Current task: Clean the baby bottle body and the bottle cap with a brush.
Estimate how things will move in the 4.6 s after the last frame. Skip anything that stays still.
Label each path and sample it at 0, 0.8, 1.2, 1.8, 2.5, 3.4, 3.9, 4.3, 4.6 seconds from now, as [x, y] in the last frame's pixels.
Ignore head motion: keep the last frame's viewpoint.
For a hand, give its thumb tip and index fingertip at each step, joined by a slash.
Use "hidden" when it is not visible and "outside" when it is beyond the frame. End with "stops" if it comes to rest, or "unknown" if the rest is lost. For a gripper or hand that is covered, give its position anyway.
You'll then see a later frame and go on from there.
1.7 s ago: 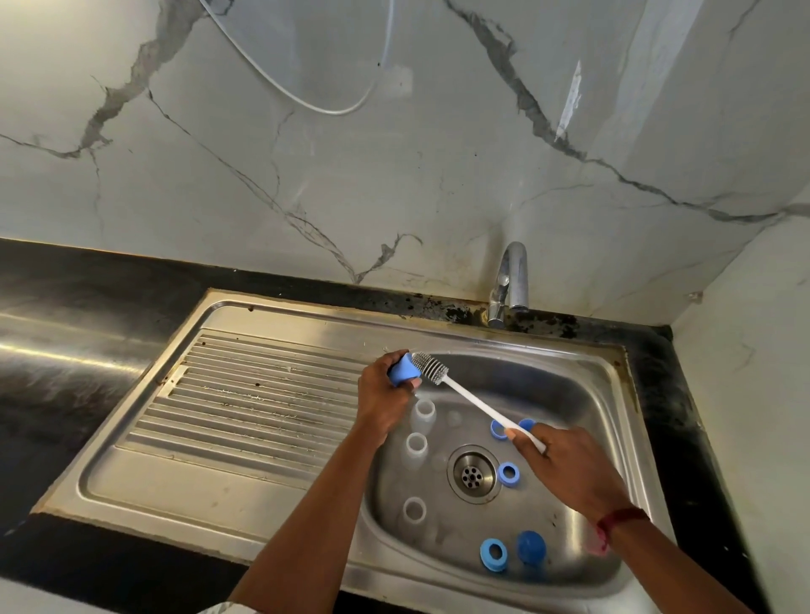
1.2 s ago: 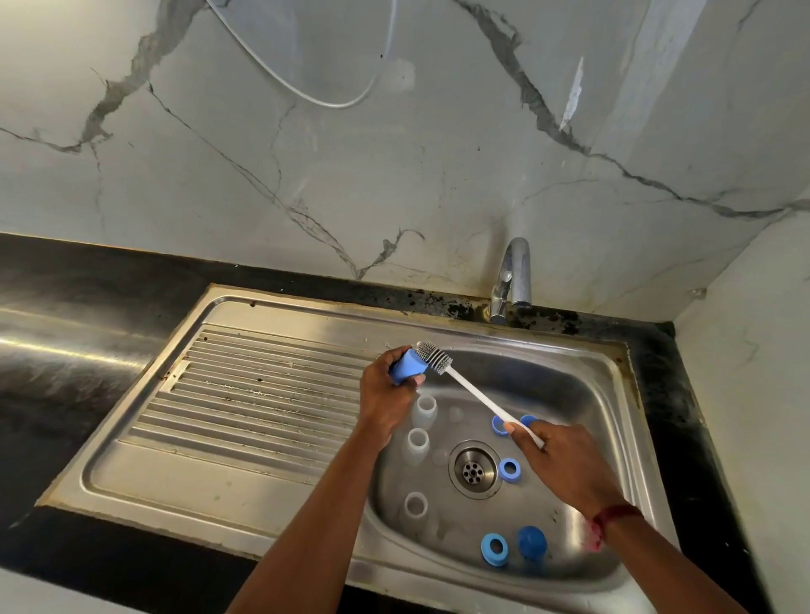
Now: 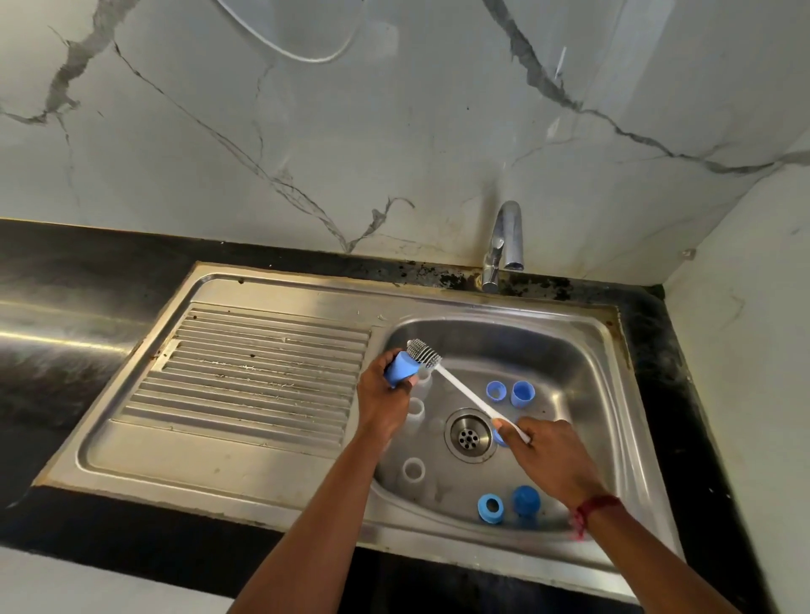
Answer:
white bottle brush: [480, 403] [521, 384] [539, 366] [552, 374] [517, 395] [484, 415] [483, 406] [482, 414] [471, 404]
light blue bottle cap: [401, 367] [494, 416] [531, 426] stops
clear baby bottle with cartoon print: [416, 477] [416, 477] [416, 477] [416, 477] hidden hidden [418, 481] [437, 431] [430, 421]
left hand: [413, 378]/[402, 353] [506, 432]/[499, 412] [537, 430]/[535, 419] [536, 432]/[537, 420] [448, 430]/[442, 428] [420, 474]/[414, 447] [426, 461]/[407, 448] [431, 445]/[427, 446] [427, 434]/[426, 434]
right hand: [499, 419]/[528, 456] [532, 404]/[538, 437] [547, 386]/[546, 413] [557, 393]/[553, 420] [524, 419]/[528, 450] [487, 432]/[497, 460] [490, 430]/[502, 456] [489, 440]/[503, 469] [476, 430]/[487, 458]

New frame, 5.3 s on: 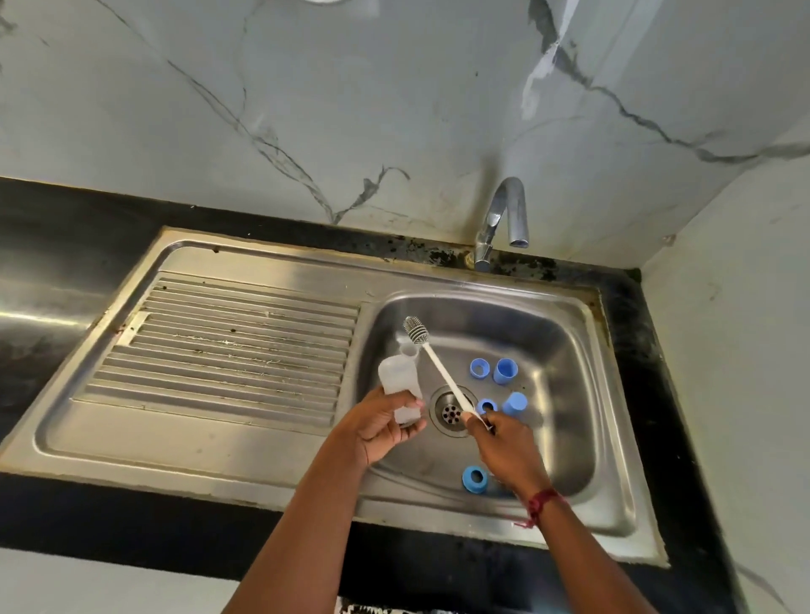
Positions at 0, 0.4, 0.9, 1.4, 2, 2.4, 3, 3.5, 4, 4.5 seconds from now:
white bottle brush: [454, 387] [469, 375] [495, 375] [513, 382] [490, 377] [470, 364] [453, 384] stops
clear baby bottle with cartoon print: [401, 385] [386, 341] [385, 314] [418, 324] [428, 333] [403, 330] [396, 344] [407, 328] [405, 320] [395, 332]
left hand: [424, 403]/[420, 386] [382, 314]/[392, 328] [371, 292]/[389, 309] [412, 305]/[405, 320] [431, 313]/[420, 328] [410, 315]/[404, 321] [411, 333]/[405, 336] [418, 320]/[413, 312] [424, 319]/[412, 304] [422, 327]/[407, 314]
right hand: [468, 411]/[481, 444] [487, 394]/[497, 425] [517, 395]/[531, 420] [534, 400]/[545, 416] [503, 405]/[515, 396] [489, 387]/[502, 376] [468, 403]/[490, 409] [471, 404]/[494, 432] [456, 394]/[487, 431] [469, 394]/[494, 420]

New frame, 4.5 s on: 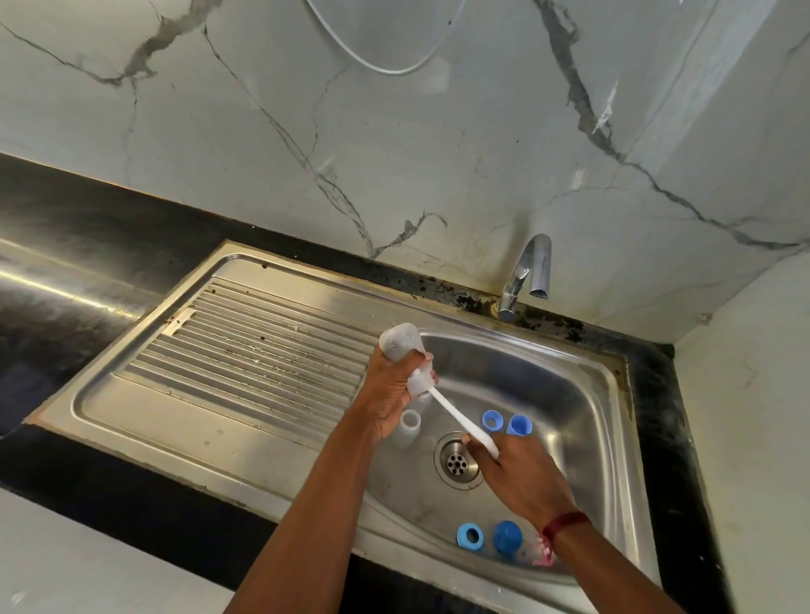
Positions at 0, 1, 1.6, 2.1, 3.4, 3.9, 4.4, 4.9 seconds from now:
white bottle brush: [461, 419] [451, 403] [455, 419] [452, 415] [467, 396] [467, 403] [473, 405] [482, 406]
clear baby bottle with cartoon print: [406, 356] [417, 335] [403, 356] [398, 339] [383, 350] [382, 361] [381, 363] [359, 364]
left hand: [434, 358]/[422, 345] [448, 342]/[436, 324] [424, 346]/[419, 345] [418, 331]/[423, 329] [392, 334]/[391, 341] [400, 341]/[373, 347] [385, 342]/[376, 352] [364, 339]/[352, 360]
right hand: [470, 434]/[493, 467] [451, 427]/[474, 469] [466, 438]/[494, 476] [463, 431]/[484, 475] [479, 410]/[512, 444] [488, 415]/[516, 433] [492, 424]/[518, 425] [514, 416]/[530, 418]

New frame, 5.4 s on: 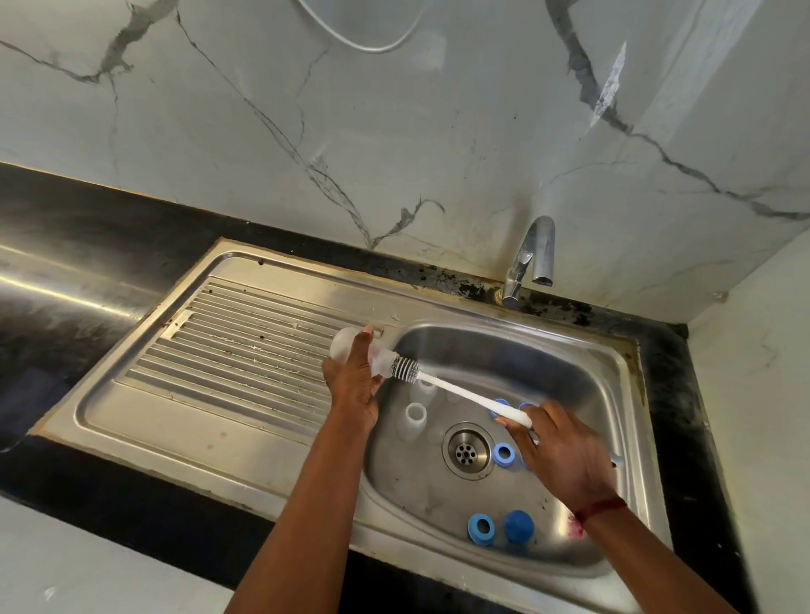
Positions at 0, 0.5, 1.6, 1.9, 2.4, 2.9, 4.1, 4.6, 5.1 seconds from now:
white bottle brush: [482, 400] [467, 416] [477, 397] [479, 397] [477, 394] [480, 394] [483, 392] [488, 394] [506, 386]
clear baby bottle with cartoon print: [363, 352] [362, 344] [376, 353] [385, 357] [381, 357] [387, 358] [402, 373] [400, 373] [394, 362]
left hand: [371, 332]/[349, 345] [382, 327]/[362, 327] [386, 355]/[360, 352] [399, 361]/[377, 350] [393, 365]/[381, 354] [411, 370]/[374, 336] [416, 384]/[408, 362] [402, 390]/[395, 355] [404, 371]/[390, 336]
right hand: [509, 419]/[525, 409] [490, 430]/[530, 462] [501, 417]/[514, 443] [496, 414]/[516, 443] [498, 412]/[517, 437] [500, 410]/[521, 438] [502, 408]/[519, 430] [507, 405]/[526, 421] [520, 405]/[541, 441]

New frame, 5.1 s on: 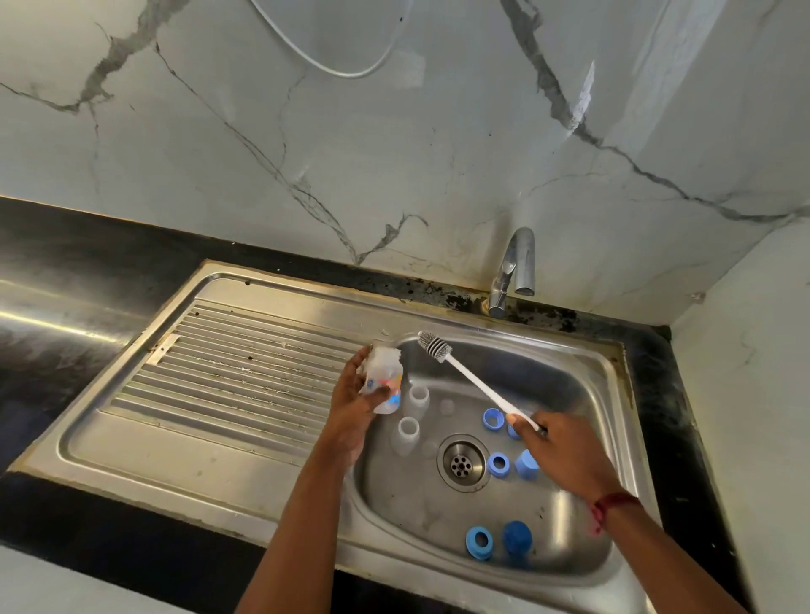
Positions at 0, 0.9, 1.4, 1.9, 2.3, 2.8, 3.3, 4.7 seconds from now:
white bottle brush: [495, 396] [457, 433] [448, 399] [453, 418] [458, 437] [450, 406] [459, 430] [459, 469]
clear baby bottle with cartoon print: [383, 377] [366, 376] [371, 379] [360, 382] [362, 379] [371, 381] [372, 383] [378, 382]
left hand: [394, 386]/[378, 352] [351, 355]/[368, 362] [363, 352]/[382, 361] [357, 360]/[369, 365] [365, 358]/[377, 358] [361, 355]/[383, 363] [365, 352]/[386, 358] [359, 358]/[387, 368]
right hand: [510, 415]/[533, 450] [475, 450]/[502, 478] [463, 410]/[493, 440] [472, 434]/[497, 464] [481, 454]/[509, 480] [467, 423]/[493, 459] [479, 444]/[505, 479] [475, 499]/[504, 541]

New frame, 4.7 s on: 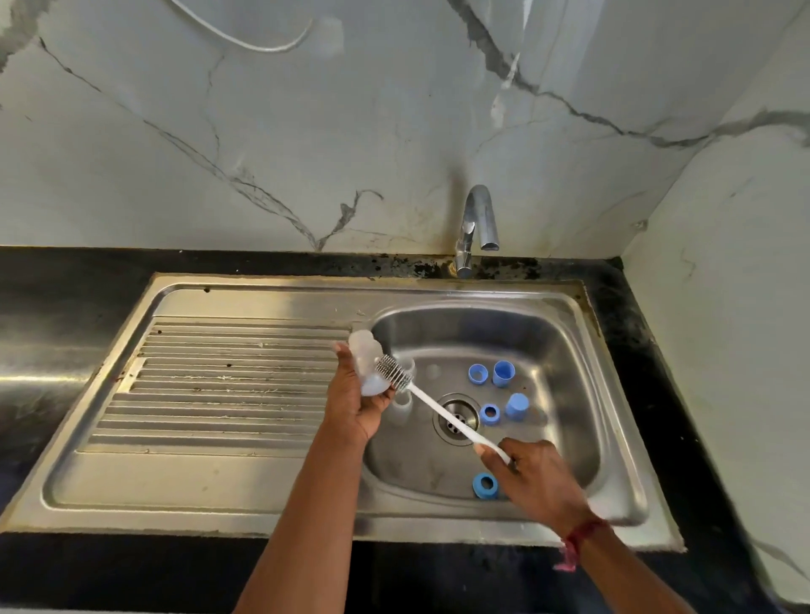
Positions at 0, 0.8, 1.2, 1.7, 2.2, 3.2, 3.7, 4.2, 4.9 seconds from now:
white bottle brush: [461, 425] [490, 416] [490, 395] [466, 374] [472, 368] [482, 358] [476, 353] [457, 368] [447, 357]
clear baby bottle with cartoon print: [368, 362] [403, 361] [395, 353] [379, 332] [385, 335] [404, 347] [412, 321] [397, 317] [375, 317]
left hand: [345, 342]/[373, 347] [389, 336]/[403, 344] [377, 335]/[392, 334] [370, 295]/[379, 311] [388, 321]/[382, 307] [390, 346]/[392, 321] [398, 316]/[393, 307] [379, 322]/[387, 319] [361, 324]/[359, 316]
right hand: [480, 448]/[513, 478] [512, 436]/[546, 468] [514, 411]/[538, 442] [487, 391]/[520, 422] [492, 378]/[515, 414] [505, 370]/[533, 397] [499, 372]/[535, 395] [475, 383]/[506, 415] [460, 371]/[479, 409]

